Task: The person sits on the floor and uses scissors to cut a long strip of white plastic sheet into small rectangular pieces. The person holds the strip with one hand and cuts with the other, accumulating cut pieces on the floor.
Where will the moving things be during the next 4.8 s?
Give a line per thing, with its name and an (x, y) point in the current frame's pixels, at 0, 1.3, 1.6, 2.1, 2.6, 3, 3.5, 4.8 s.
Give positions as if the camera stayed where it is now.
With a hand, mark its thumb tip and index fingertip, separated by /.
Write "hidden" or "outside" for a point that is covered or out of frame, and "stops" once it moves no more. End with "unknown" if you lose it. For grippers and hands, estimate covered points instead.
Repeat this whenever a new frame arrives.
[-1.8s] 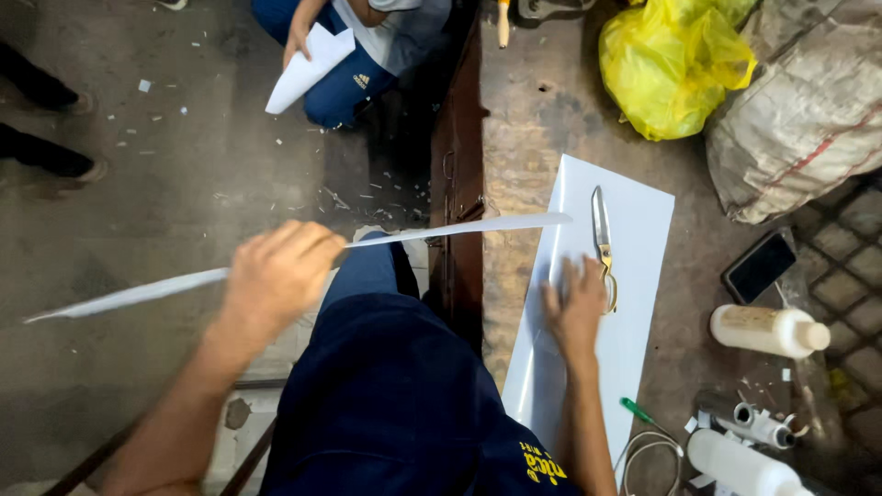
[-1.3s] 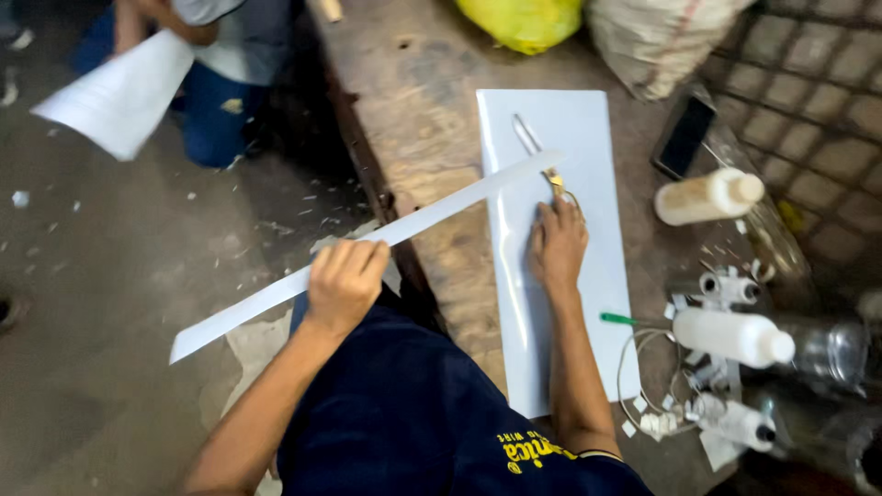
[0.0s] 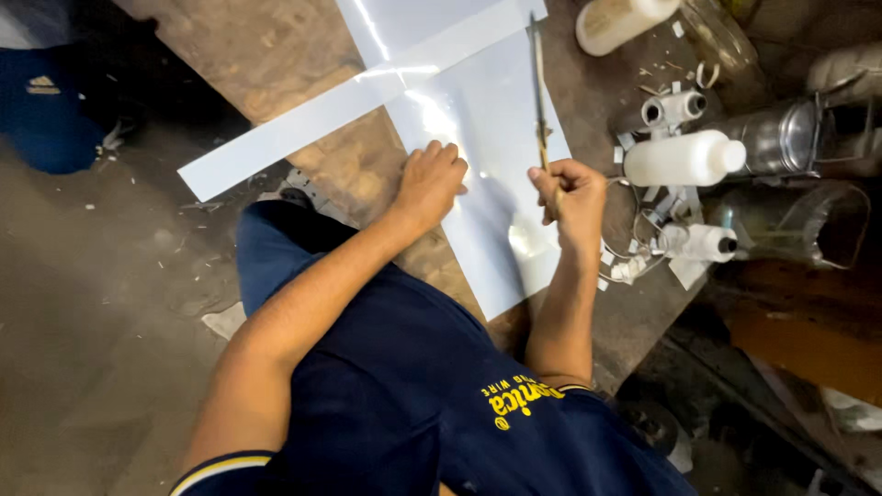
long white plastic strip: (365, 92) (365, 92) (384, 110) (391, 92) (390, 89) (390, 87) (391, 82) (397, 78)
brass-handled scissors: (543, 135) (441, 182) (421, 185) (397, 183) (353, 246) (358, 241) (342, 258) (316, 242)
small white plastic template piece: hidden (223, 188) (260, 210) (282, 192) (286, 180) (283, 179) stops
left hand: (463, 190)/(459, 179) (218, 192)/(215, 182) (263, 215)/(257, 208) (286, 202)/(269, 182) (287, 183)/(266, 163) stops
right hand: (535, 173)/(541, 183) (449, 207)/(454, 214) (428, 211)/(436, 215) (417, 201)/(429, 222) (385, 255)/(397, 272) (398, 247)/(404, 268) (401, 258)/(406, 280) (350, 266)/(379, 275)

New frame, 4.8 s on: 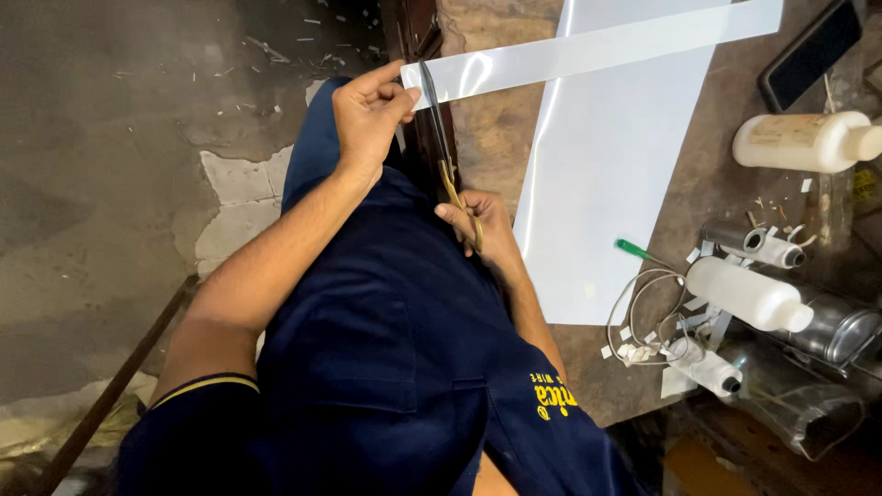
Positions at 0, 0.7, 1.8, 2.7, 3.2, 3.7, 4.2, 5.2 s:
long white plastic strip: (593, 51) (570, 35) (585, 41) (581, 46) (580, 47) (579, 50) (590, 55) (596, 51)
brass-handled scissors: (445, 165) (479, 157) (495, 187) (440, 153) (439, 155) (439, 154) (442, 156) (473, 161)
small white plastic template piece: (413, 85) (434, 94) (416, 74) (410, 70) (408, 72) (408, 74) (413, 83) (421, 88)
left hand: (416, 92)/(404, 61) (429, 93)/(438, 82) (415, 80)/(404, 48) (409, 76)/(396, 42) (409, 78)/(395, 47) (408, 79)/(397, 47) (413, 88)/(405, 61) (419, 114)/(427, 95)
right hand: (437, 205)/(457, 227) (471, 198)/(478, 221) (528, 229)/(490, 241) (448, 185)/(444, 207) (435, 192)/(445, 211) (455, 184)/(444, 208) (435, 195)/(449, 215) (465, 208)/(463, 219)

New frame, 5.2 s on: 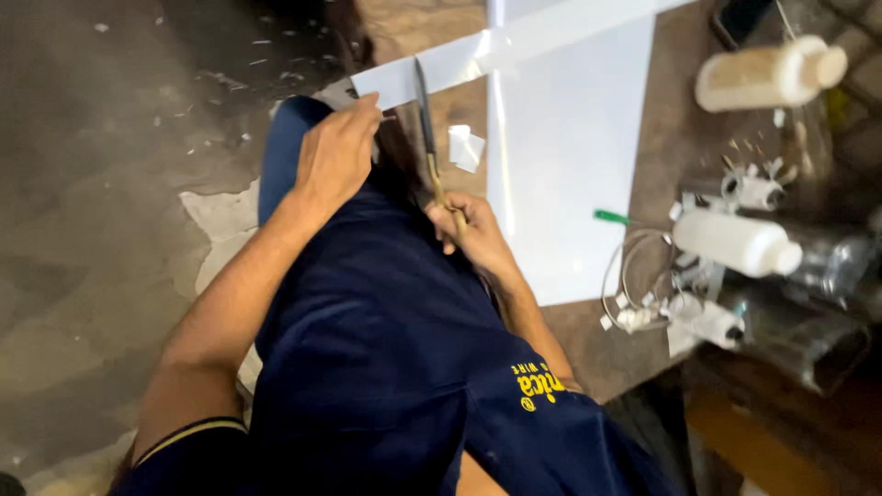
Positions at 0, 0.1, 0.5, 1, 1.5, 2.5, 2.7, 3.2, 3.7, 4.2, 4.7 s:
brass-handled scissors: (431, 163) (432, 165) (430, 172) (458, 186) (425, 182) (404, 164) (405, 163) (444, 159) (436, 178) (427, 171) (443, 175)
small white plastic template piece: (373, 98) (374, 99) (378, 100) (366, 89) (364, 84) (361, 88) (363, 88) (419, 120) (395, 103) (370, 87) (365, 83)
small white plastic rectangle: hidden hidden hidden hidden hidden hidden hidden (429, 131) (457, 130) stops
left hand: (369, 125)/(374, 106) (351, 124)/(356, 111) (375, 109)/(357, 80) (368, 94)/(352, 65) (365, 92)/(350, 60) (363, 93)/(346, 62) (363, 93)/(346, 63) (415, 123)/(414, 87) (361, 119)/(372, 101) (368, 95)/(352, 65) (366, 90)/(350, 60)
right hand: (430, 211)/(431, 222) (433, 203)/(435, 221) (427, 209)/(433, 227) (507, 217)/(467, 236) (462, 208)/(440, 232) (409, 200)/(419, 218) (406, 203)/(422, 220) (435, 203)/(443, 216) (441, 212)/(441, 228) (430, 206)/(433, 224) (479, 206)/(448, 228)

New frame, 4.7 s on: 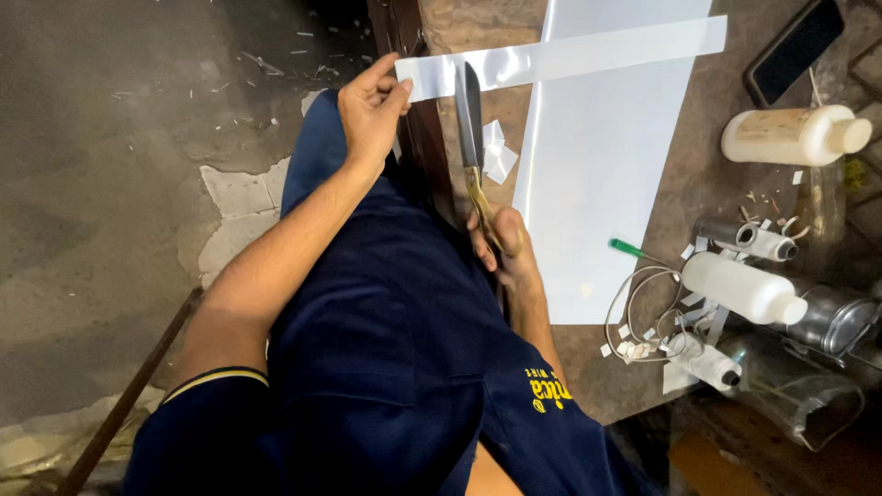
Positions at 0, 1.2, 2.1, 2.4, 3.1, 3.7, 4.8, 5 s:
brass-handled scissors: (474, 175) (439, 162) (435, 159) (436, 161) (472, 165) (463, 167) (457, 187) (447, 165)
left hand: (408, 85)/(397, 54) (405, 85)/(393, 53) (408, 88)/(397, 58) (411, 91)/(399, 60) (440, 102)/(450, 91) (406, 90)/(393, 59) (411, 82)/(401, 48) (412, 83)/(401, 49)
right hand: (507, 208)/(471, 227) (469, 189)/(441, 214) (430, 196)/(438, 213) (430, 198)/(438, 217) (464, 208)/(466, 224) (459, 197)/(458, 219) (488, 215)/(462, 234) (477, 196)/(449, 218)

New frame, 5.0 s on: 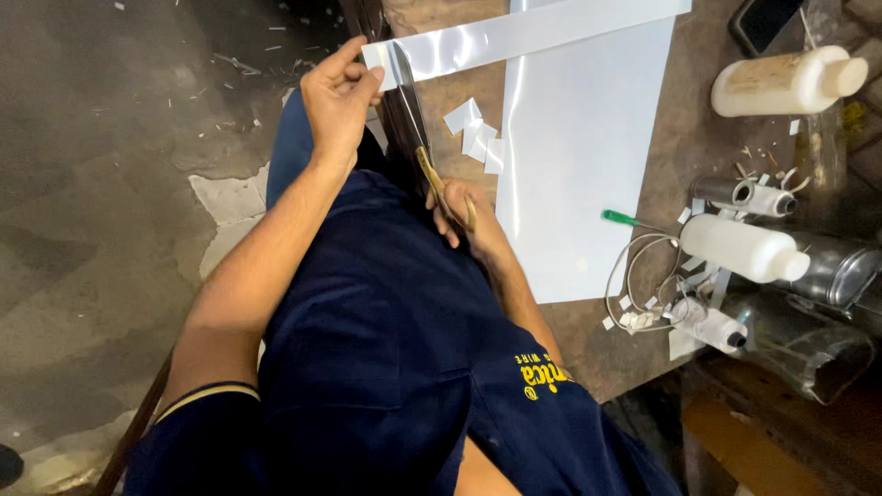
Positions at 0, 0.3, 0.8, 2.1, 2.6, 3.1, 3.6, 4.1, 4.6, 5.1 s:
long white plastic strip: (531, 32) (528, 36) (532, 37) (554, 65) stops
brass-handled scissors: (423, 156) (417, 150) (417, 146) (550, 146) (552, 166) (556, 170) (552, 174) (552, 169) (553, 167) (555, 155)
small white plastic template piece: (376, 65) (376, 66) (377, 65) (459, 107) (642, 464) hidden hidden hidden hidden (695, 413)
left hand: (379, 72)/(364, 37) (380, 73)/(366, 39) (380, 72)/(365, 37) (454, 108)/(466, 87) outside outside outside outside outside (645, 453)/(664, 420)
right hand: (456, 185)/(433, 210) (446, 177)/(426, 203) (438, 174)/(423, 200) (530, 173)/(529, 194) (537, 183)/(537, 206) (541, 189)/(540, 215) (541, 192)/(538, 216) (540, 190)/(538, 213) (540, 189)/(538, 213) (541, 180)/(538, 202)

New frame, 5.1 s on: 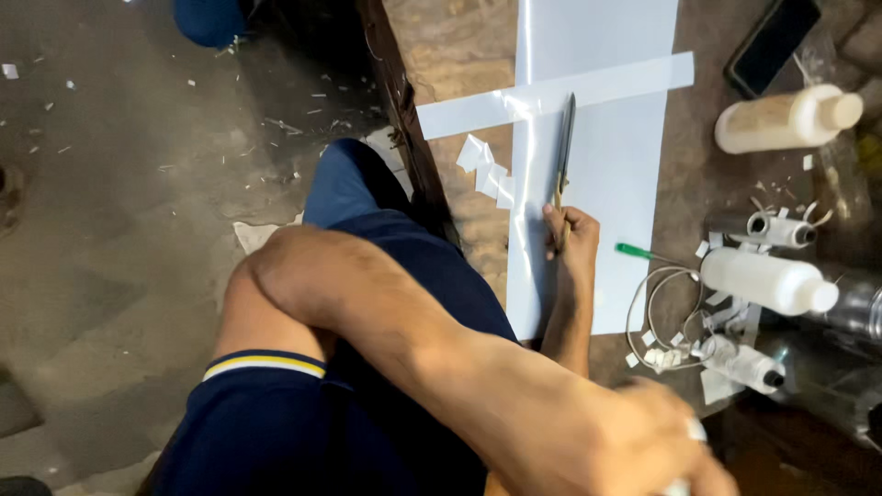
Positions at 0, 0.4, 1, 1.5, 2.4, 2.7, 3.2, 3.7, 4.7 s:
long white plastic strip: (557, 95) (557, 95) (528, 96) (530, 93) (533, 87) (534, 91) (537, 92) (540, 83) (524, 96)
brass-handled scissors: (560, 186) (544, 198) (453, 205) (464, 204) (441, 196) (439, 191) (440, 193) (454, 188) (453, 206)
small white plastic template piece: (693, 434) (501, 234) (399, 126) (406, 122) (406, 120) (407, 122) (407, 125) (416, 127) (403, 124)
small white plastic rectangle: hidden hidden hidden hidden hidden hidden hidden (423, 137) (491, 177)
left hand: (648, 476)/(663, 442) (426, 181)/(448, 165) (399, 135)/(395, 117) (405, 131)/(393, 103) (405, 129)/(393, 101) (406, 130)/(394, 102) (406, 132)/(395, 104) (419, 137)/(415, 110) (401, 130)/(388, 103)
right hand: (547, 210)/(546, 231) (531, 227)/(524, 242) (457, 230)/(455, 252) (472, 231)/(463, 252) (465, 219)/(448, 244) (451, 218)/(446, 239) (437, 227)/(449, 244) (447, 224)/(458, 243) (451, 233)/(454, 255)

